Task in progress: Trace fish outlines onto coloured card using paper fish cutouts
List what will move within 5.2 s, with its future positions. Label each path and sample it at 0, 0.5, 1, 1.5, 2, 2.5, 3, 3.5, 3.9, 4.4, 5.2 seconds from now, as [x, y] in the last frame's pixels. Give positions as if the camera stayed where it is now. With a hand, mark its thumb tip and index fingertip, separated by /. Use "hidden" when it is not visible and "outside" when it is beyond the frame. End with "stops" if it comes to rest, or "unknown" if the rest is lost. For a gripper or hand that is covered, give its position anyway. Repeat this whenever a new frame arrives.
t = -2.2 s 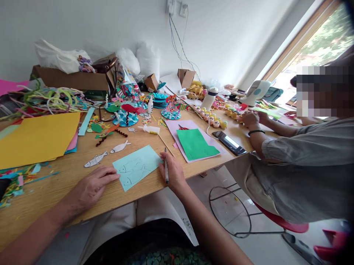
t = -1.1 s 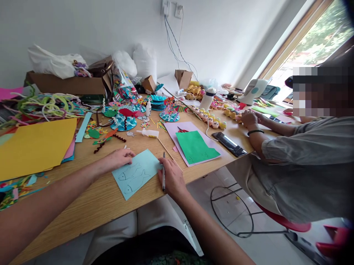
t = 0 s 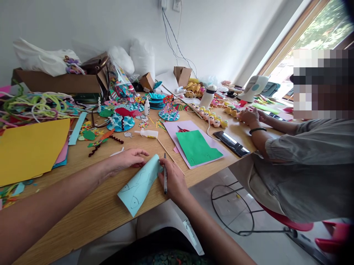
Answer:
light blue card with fish outlines: [141, 185] [137, 192] [187, 149] [200, 149] stops
pen: [165, 174] [166, 172] [219, 149] [225, 148] [223, 149] [166, 158] [128, 166] [131, 164] stops
yellow card sheet: [29, 149] [29, 149] [29, 149] [29, 149] [29, 149] [29, 149] [29, 149] [4, 147] [10, 144] outside outside
left hand: [149, 162]/[151, 156] [151, 165]/[153, 158] [140, 148]/[143, 145] [119, 156]/[123, 151] [64, 147]/[72, 139] [81, 181]/[92, 174] [49, 177]/[56, 166] [49, 169]/[52, 160] [35, 166]/[38, 162] outside outside
right hand: [161, 174]/[158, 162] [159, 169]/[157, 160] [210, 144]/[212, 138] [220, 148]/[221, 142] [216, 143]/[218, 137] [158, 148]/[154, 147] [114, 161]/[115, 164] [119, 159]/[118, 164] [121, 158]/[119, 163] stops

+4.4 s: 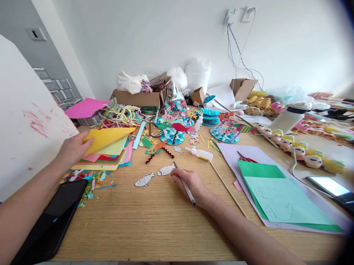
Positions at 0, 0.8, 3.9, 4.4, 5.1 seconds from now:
pen: [185, 185] [184, 184] [184, 185] [184, 184] [203, 176]
light green card: [112, 148] [112, 148] [108, 135] [103, 133] [115, 134]
yellow card sheet: [106, 136] [106, 134] [108, 125] [126, 128] [103, 147]
left hand: [93, 139]/[92, 141] [94, 133]/[94, 127] [102, 135]/[100, 138] [93, 128]/[93, 131] [97, 121]/[98, 117]
right hand: [174, 175]/[170, 179] [175, 175]/[170, 178] [176, 178]/[171, 182] [176, 178]/[171, 181] [187, 168]/[184, 164]

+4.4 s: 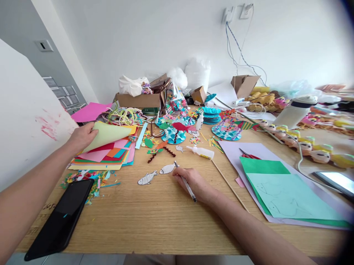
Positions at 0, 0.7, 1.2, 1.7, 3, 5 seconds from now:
pen: [185, 182] [203, 172] [261, 217] [226, 189] [203, 206] [206, 198]
light green card: [107, 135] [117, 130] [194, 217] [193, 202] [178, 203] [180, 206]
yellow card sheet: [128, 129] [107, 146] stops
slender white paper fish cutout: [168, 169] [168, 169] [168, 169] [168, 169] [170, 168] [152, 163]
left hand: [98, 130]/[97, 133] [100, 122]/[101, 119] outside [184, 241]/[193, 215] [167, 169]/[164, 167] [148, 164]/[154, 159]
right hand: [178, 176]/[173, 179] [186, 165]/[184, 161] [230, 203]/[227, 189] [220, 189]/[217, 178] [194, 205]/[192, 196] [199, 197]/[196, 190]

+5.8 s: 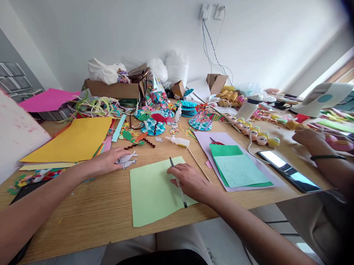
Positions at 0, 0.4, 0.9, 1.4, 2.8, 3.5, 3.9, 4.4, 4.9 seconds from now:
pen: [179, 183] [178, 184] [187, 161] [178, 160] [177, 161] [167, 187] [169, 189] [170, 190] [170, 186]
small round paper fish cutout: [159, 139] [159, 139] [159, 139] [160, 140] [152, 146] [141, 173] [145, 174] [143, 172] [141, 173]
left hand: [122, 164]/[131, 155] [121, 164]/[132, 156] [135, 162]/[143, 161] [157, 143]/[161, 143] [151, 145]/[150, 145] [138, 172]/[140, 174] [143, 177]/[148, 174] [140, 178]/[147, 174] [132, 178]/[145, 174]
right hand: [172, 181]/[172, 178] [173, 182]/[171, 180] [180, 159]/[176, 154] [173, 157]/[171, 152] [177, 158]/[170, 156] [160, 188]/[160, 178] [161, 191]/[160, 180] [162, 191]/[161, 180] [162, 186]/[159, 176]

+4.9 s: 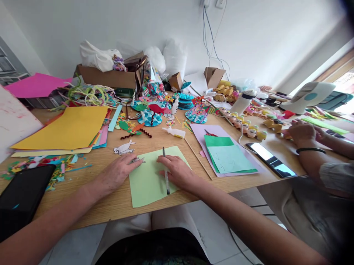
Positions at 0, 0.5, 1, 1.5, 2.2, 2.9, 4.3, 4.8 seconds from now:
pen: [166, 172] [146, 161] [145, 162] [144, 162] [152, 142] [151, 148] [150, 151] [149, 152]
left hand: [129, 165]/[142, 162] [130, 176]/[138, 174] [132, 180]/[138, 174] [136, 179]/[138, 167] [136, 177]/[138, 168] [136, 177]/[139, 166] [130, 160]/[136, 165] [128, 159]/[135, 166]
right hand: [158, 172]/[156, 163] [142, 162]/[137, 158] [140, 163]/[136, 159] [139, 162]/[136, 160] [136, 144]/[132, 149] [138, 153]/[136, 152] [140, 162]/[140, 161] [139, 163]/[139, 163]

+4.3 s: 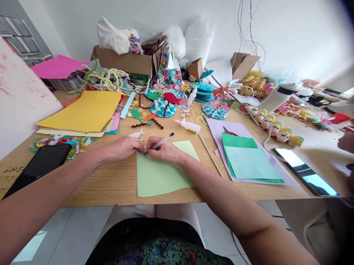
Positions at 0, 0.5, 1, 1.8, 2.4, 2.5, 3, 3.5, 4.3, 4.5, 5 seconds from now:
pen: [160, 143] [159, 144] [157, 145] [156, 147] [158, 145] [158, 145] [163, 136] [159, 145] [161, 144] [160, 138] [156, 142]
left hand: [139, 149]/[144, 155] [137, 148]/[144, 156] [141, 147]/[141, 153] [140, 148]/[139, 152] [142, 148]/[141, 153] [142, 148]/[141, 153] [140, 148]/[141, 154] [137, 156]/[146, 159] [148, 169]/[149, 159] stops
right hand: [149, 153]/[149, 152] [148, 154]/[148, 154] [148, 154]/[146, 155] [144, 153]/[142, 155] [148, 154]/[147, 154] [148, 154]/[148, 154] [154, 138]/[154, 138] [149, 144]/[147, 144] [147, 145]/[145, 144] [145, 145]/[146, 144] [144, 151]/[143, 151]

